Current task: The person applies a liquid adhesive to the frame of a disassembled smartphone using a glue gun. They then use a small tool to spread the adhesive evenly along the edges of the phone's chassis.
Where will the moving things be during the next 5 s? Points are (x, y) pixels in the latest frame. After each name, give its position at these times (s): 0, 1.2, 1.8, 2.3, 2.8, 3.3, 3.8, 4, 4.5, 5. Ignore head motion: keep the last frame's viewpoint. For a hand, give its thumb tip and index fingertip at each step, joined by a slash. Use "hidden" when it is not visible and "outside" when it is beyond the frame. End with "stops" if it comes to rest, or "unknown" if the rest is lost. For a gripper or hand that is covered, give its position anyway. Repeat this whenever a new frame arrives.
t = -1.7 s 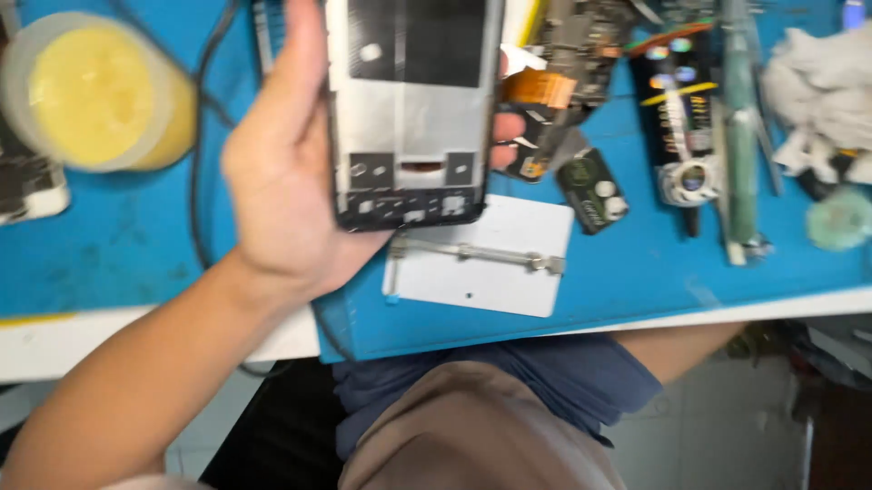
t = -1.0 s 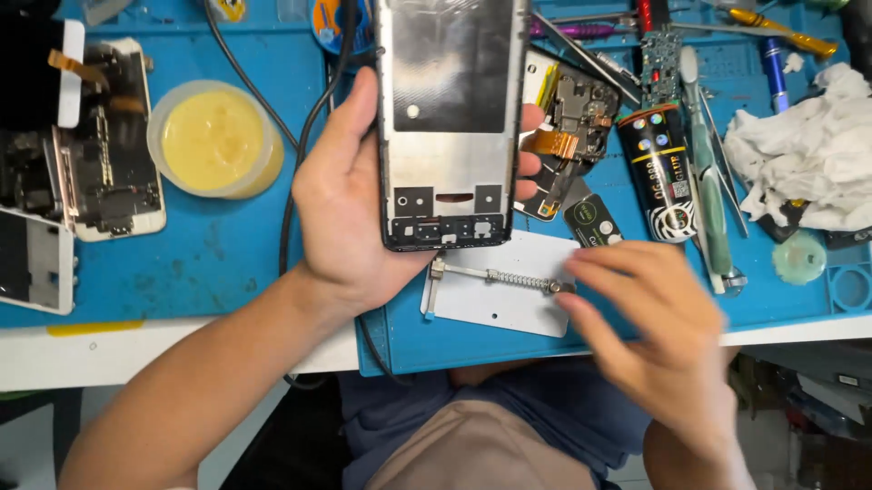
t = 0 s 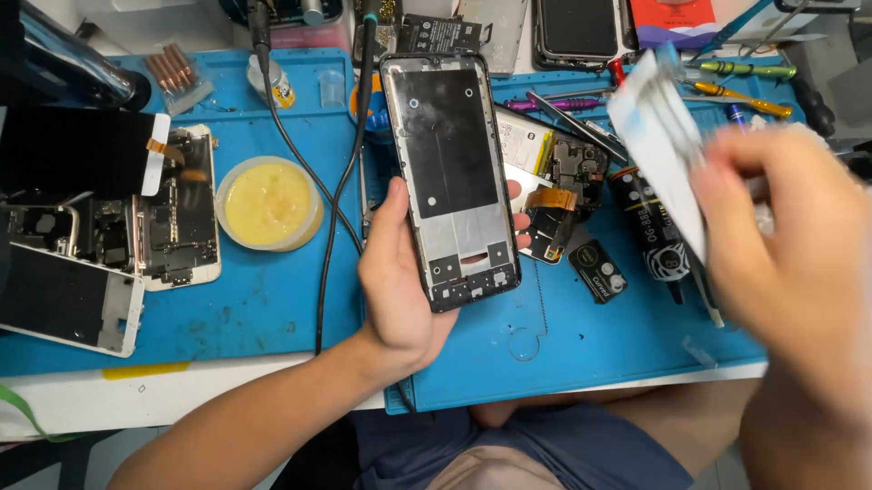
black and silver phone frame: (450, 180) (472, 179) (475, 177) (475, 178) (480, 182) (476, 177) (474, 170) (483, 166) (507, 182) (518, 193)
white circuit board holder with spring clamp: (664, 150) (580, 27) stops
left hand: (396, 181)/(487, 157) (425, 172)/(509, 167) (427, 167)/(507, 158) (427, 167)/(507, 158) (434, 169)/(515, 168) (428, 164)/(510, 157) (424, 157)/(509, 150) (431, 151)/(514, 140) (471, 152)/(546, 137) (483, 173)/(549, 158)
right hand: (707, 169)/(703, 158) (616, 92)/(618, 85) (634, 109)/(632, 115) (636, 109)/(632, 119) (635, 119)/(631, 122) (626, 124)/(624, 123) (623, 135)/(626, 129) (624, 142)/(631, 135) (617, 172)/(629, 162) (605, 190)/(621, 179)

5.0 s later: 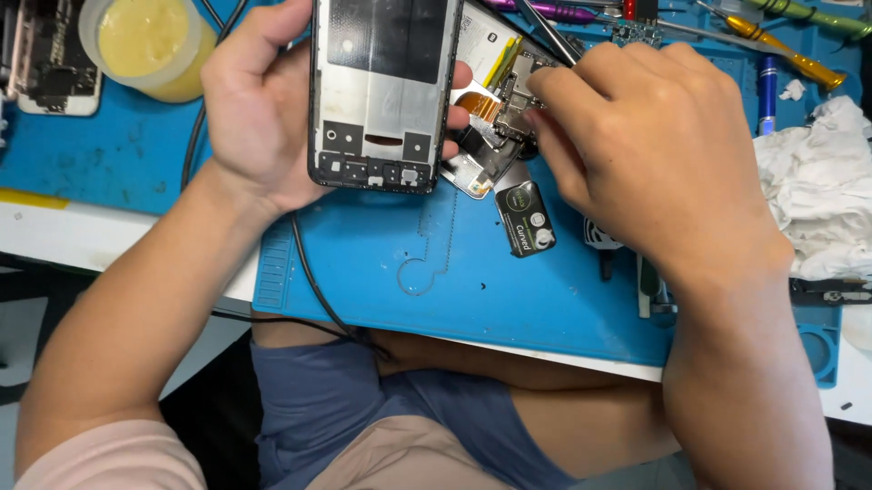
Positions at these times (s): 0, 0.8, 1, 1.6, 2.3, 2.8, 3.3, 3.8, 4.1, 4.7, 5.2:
black and silver phone frame: (383, 61) outside outside outside outside (345, 15) outside outside outside outside (234, 210)
black soldering station cable: (304, 261) (304, 261) (304, 261) (304, 261) (304, 261) (304, 261) (304, 261) (304, 261) (262, 143) (223, 134) (222, 125)
left hand: (312, 3)/(444, 31) outside outside outside outside (305, 12)/(432, 37) outside outside/(62, 22) outside outside (196, 199)/(271, 189)
right hand: (534, 110)/(555, 98) (523, 110)/(540, 98) (547, 109)/(560, 110) (576, 87)/(578, 77) (587, 56)/(592, 56) (606, 28)/(611, 33) (514, 139)/(522, 107) (364, 311)/(358, 264) (268, 318)/(262, 270) (158, 367)/(146, 310) (334, 249)/(296, 248)

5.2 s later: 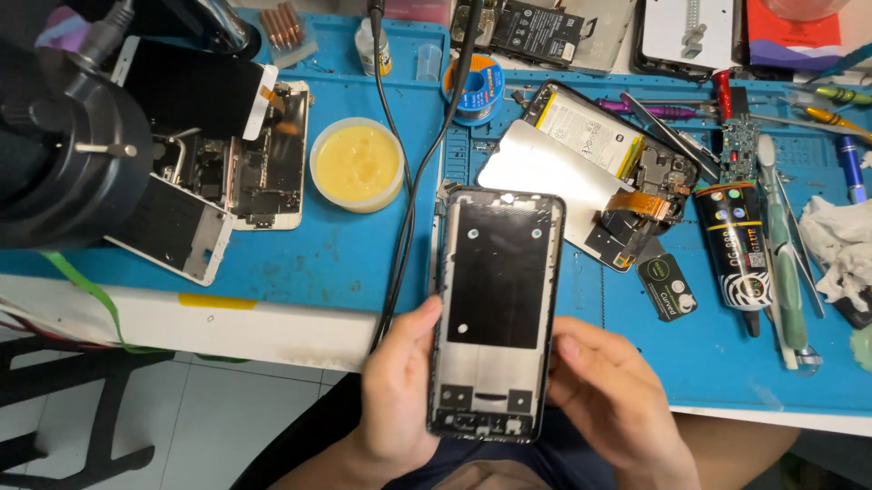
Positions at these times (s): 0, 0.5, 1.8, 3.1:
black and silver phone frame: (496, 316) (559, 309) (540, 311) (540, 311)
phone motherboard: (666, 178) (666, 178) (666, 178) (587, 233)
left hand: (436, 304)/(487, 288) (499, 315)/(549, 316) (339, 225)/(364, 124) (639, 247)/(637, 235)
right hand: (565, 339)/(514, 338) (615, 316)/(567, 301) (593, 310)/(570, 294) (842, 165)/(841, 186)

